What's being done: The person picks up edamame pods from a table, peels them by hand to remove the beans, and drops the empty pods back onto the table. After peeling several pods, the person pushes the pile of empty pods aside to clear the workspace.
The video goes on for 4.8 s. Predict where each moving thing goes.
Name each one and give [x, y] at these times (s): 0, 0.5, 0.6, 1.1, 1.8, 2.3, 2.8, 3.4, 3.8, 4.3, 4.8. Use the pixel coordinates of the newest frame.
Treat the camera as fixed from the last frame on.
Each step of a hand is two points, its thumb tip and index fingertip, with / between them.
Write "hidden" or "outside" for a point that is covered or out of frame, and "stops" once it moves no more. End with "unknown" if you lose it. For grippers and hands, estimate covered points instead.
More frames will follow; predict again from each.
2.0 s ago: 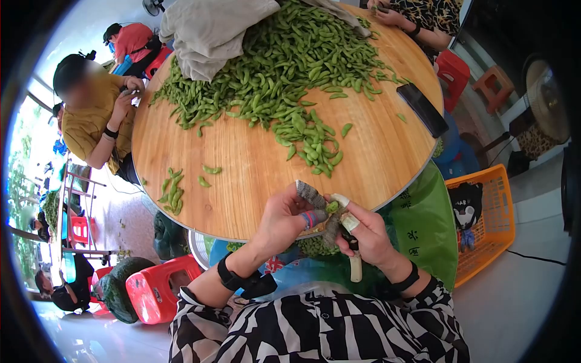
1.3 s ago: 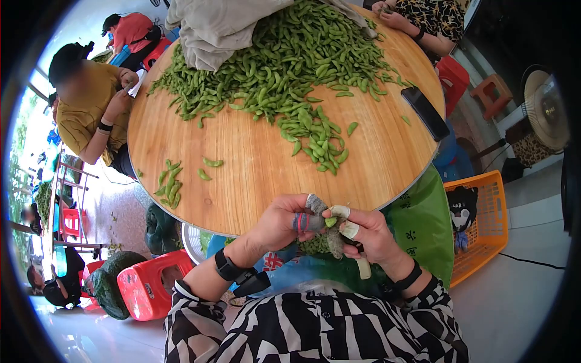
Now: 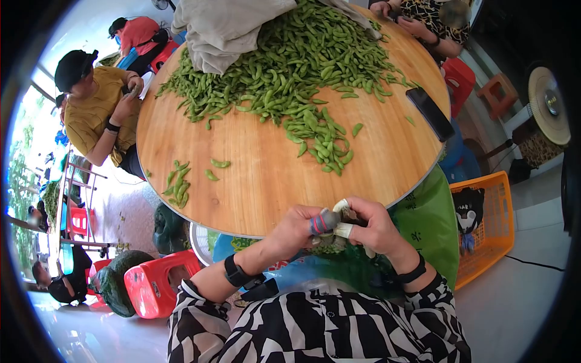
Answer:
small knife with cream handle: [363, 238] [356, 236] [355, 238] [363, 235] [362, 235] [349, 237] [352, 243] [362, 238] stops
pile of empty pods: [178, 183] [178, 183] [178, 183] [177, 244] hidden hidden hidden hidden hidden hidden hidden
small heap of edamame pods: [323, 139] [323, 139] [323, 139] [323, 139] [323, 139] [323, 139] [323, 139] [323, 139] [328, 138] [291, 123] [283, 155]
green edamame pod: [338, 221] [268, 176] [236, 172] hidden hidden hidden hidden hidden hidden hidden hidden
green edamame pod: hidden hidden hidden hidden [316, 170] [328, 192] [324, 205] [306, 226] hidden hidden hidden
left hand: [332, 216]/[335, 227] [268, 182]/[263, 175] [235, 176]/[231, 169] [170, 189]/[166, 181] [308, 175]/[306, 169] [321, 200]/[324, 186] [313, 203]/[319, 197] [297, 229]/[299, 223] [330, 174]/[344, 144] [315, 164]/[324, 149] [270, 104]/[262, 101]
right hand: [340, 230]/[337, 219] [350, 243]/[343, 236] [349, 243]/[341, 236] [356, 244]/[344, 236] [355, 201]/[338, 185] [341, 206]/[324, 183] [336, 214]/[318, 195] [348, 243]/[342, 228] [351, 244]/[345, 229] [355, 240]/[351, 227] [352, 241]/[345, 225]

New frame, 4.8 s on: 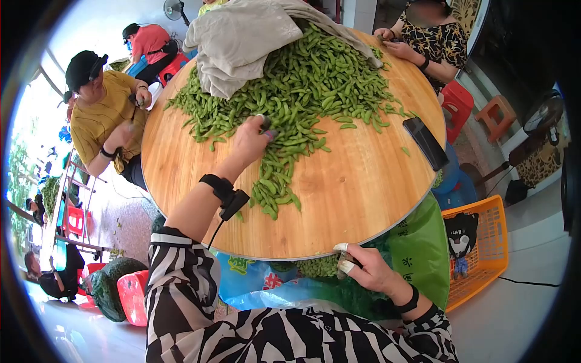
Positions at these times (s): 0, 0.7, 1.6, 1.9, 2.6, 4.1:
small knife with cream handle: [355, 262] [337, 269] [349, 273] [354, 277] [364, 295] [347, 251]
green edamame pod: hidden hidden [334, 230] [339, 233] [345, 256] [332, 246]
left hand: [272, 132]/[265, 128] [276, 193]/[271, 181] [322, 241]/[322, 221] [327, 241]/[325, 224] [329, 257]/[329, 242] [324, 240]/[320, 250]
right hand: [343, 266]/[337, 251] [328, 243]/[313, 230] [345, 240]/[328, 223] [350, 247]/[332, 228] [358, 261]/[336, 250] [330, 256]/[338, 242]

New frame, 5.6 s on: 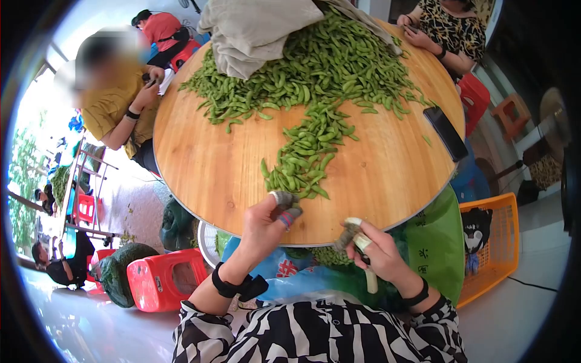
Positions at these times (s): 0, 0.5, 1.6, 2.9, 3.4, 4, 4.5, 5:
small knife with cream handle: [366, 260] [366, 261] [372, 251] [375, 257] [378, 263] [376, 262] [370, 246] [362, 260]
green edamame pod: [295, 203] [346, 222] hidden hidden hidden hidden hidden hidden
green edamame pod: hidden hidden [263, 172] [350, 220] [352, 224] [351, 233] [352, 251] [249, 225]
left hand: [296, 214]/[294, 204] [340, 232]/[336, 201] [257, 175]/[261, 167] [339, 229]/[345, 214] [344, 232]/[351, 215] [343, 241]/[343, 240] [348, 250]/[351, 255] [238, 237]/[240, 228]
right hand: [362, 239]/[345, 225] [359, 234]/[344, 213] [360, 236]/[350, 221] [365, 231]/[351, 211] [369, 229]/[350, 215] [359, 241]/[352, 229] [353, 254]/[351, 244] [352, 261]/[347, 253]

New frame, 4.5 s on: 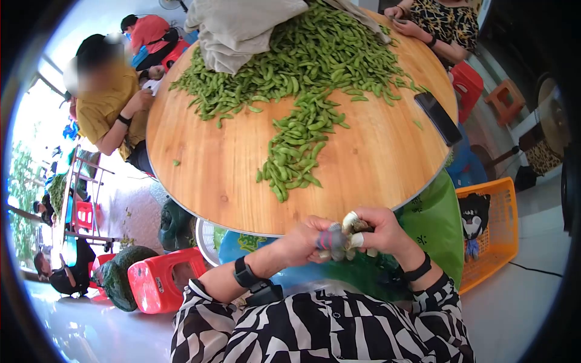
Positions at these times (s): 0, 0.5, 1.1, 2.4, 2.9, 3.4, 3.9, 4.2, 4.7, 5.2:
small knife with cream handle: [365, 232] [358, 248] [360, 250] [361, 247] [366, 234] [360, 238] [362, 243] [363, 243] [364, 245] [367, 248]
green edamame pod: [346, 238] [243, 217] [173, 185] stops
green edamame pod: hidden hidden [272, 186] [340, 210] [353, 224] hidden hidden hidden hidden hidden
green edamame pod: hidden hidden hidden hidden hidden [281, 190] [289, 178] [344, 195] [344, 199] [349, 205]
left hand: [343, 237]/[346, 242] [232, 230]/[233, 221] [263, 186]/[266, 176] [327, 215]/[334, 204] [343, 222]/[346, 222] [271, 205]/[281, 194] [292, 189]/[297, 175] [331, 199]/[339, 189] [331, 206]/[338, 196] [330, 210]/[342, 203]
right hand: [348, 241]/[345, 231] [348, 249]/[343, 241] [350, 226]/[336, 221] [347, 220]/[337, 200] [352, 234]/[349, 213] [353, 237]/[343, 222] [354, 216]/[339, 200] [356, 209]/[339, 189] [358, 214]/[341, 194] [360, 214]/[341, 200]

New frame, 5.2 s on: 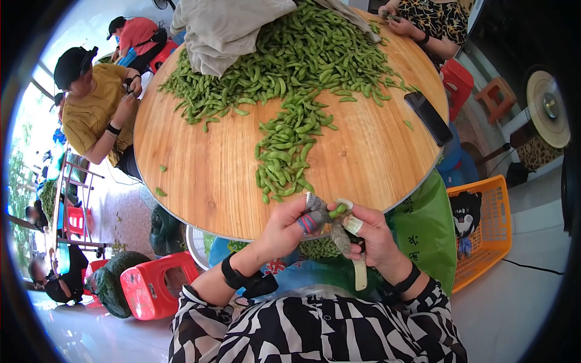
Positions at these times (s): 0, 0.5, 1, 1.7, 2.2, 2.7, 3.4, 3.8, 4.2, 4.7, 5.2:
small knife with cream handle: [358, 253] [357, 256] [352, 252] [343, 241] [361, 250] [355, 250] [356, 250] [361, 259] [358, 260] [357, 230] [350, 238]
green edamame pod: [338, 211] [336, 209] [335, 211] [325, 249] [212, 199] stops
green edamame pod: hidden hidden hidden hidden [279, 193] [334, 209] [335, 216] [333, 222] [328, 222] [333, 227] [326, 223]
left hand: [318, 216]/[331, 208] [310, 226]/[324, 205] [318, 216]/[326, 209] [307, 260]/[305, 253] [271, 213]/[281, 203] [329, 213]/[332, 203] [323, 218]/[328, 208] [325, 228]/[331, 211] [324, 233]/[326, 218] [325, 229]/[329, 231] [321, 232]/[324, 232]
right hand: [349, 219]/[330, 205] [346, 219]/[328, 204] [343, 222]/[325, 204] [339, 244]/[337, 231] [352, 241]/[338, 228] [351, 221]/[332, 200] [344, 224]/[331, 205] [348, 228]/[328, 215] [345, 230]/[325, 216] [339, 229]/[334, 220] [335, 240]/[335, 226]

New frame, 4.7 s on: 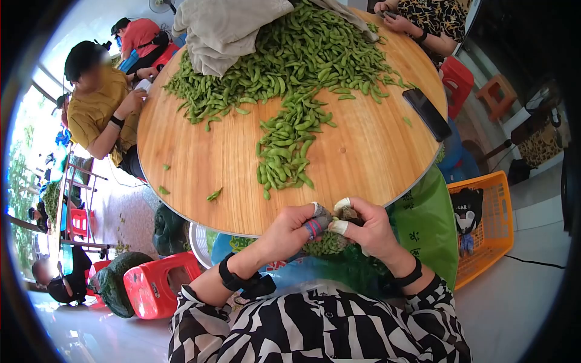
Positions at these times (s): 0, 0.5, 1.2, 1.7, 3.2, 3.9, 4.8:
small knife with cream handle: [356, 223] [350, 231] [348, 239] [339, 244] [352, 261] [356, 242] [363, 206]
green edamame pod: [332, 221] [325, 217] [330, 230] [320, 227] [202, 194] stops
green edamame pod: hidden hidden hidden hidden [258, 178] [330, 192] [319, 163]
left hand: [324, 222]/[328, 225] [320, 226]/[323, 226] [314, 245]/[323, 223] [315, 249]/[315, 227] [251, 187]/[252, 176] [328, 199]/[320, 177] [313, 176]/[309, 154]
right hand: [338, 222]/[333, 214] [334, 234]/[334, 220] [338, 243]/[342, 235] [332, 245]/[336, 239] [346, 230]/[333, 232] [349, 209]/[332, 187] [342, 167]/[317, 154]

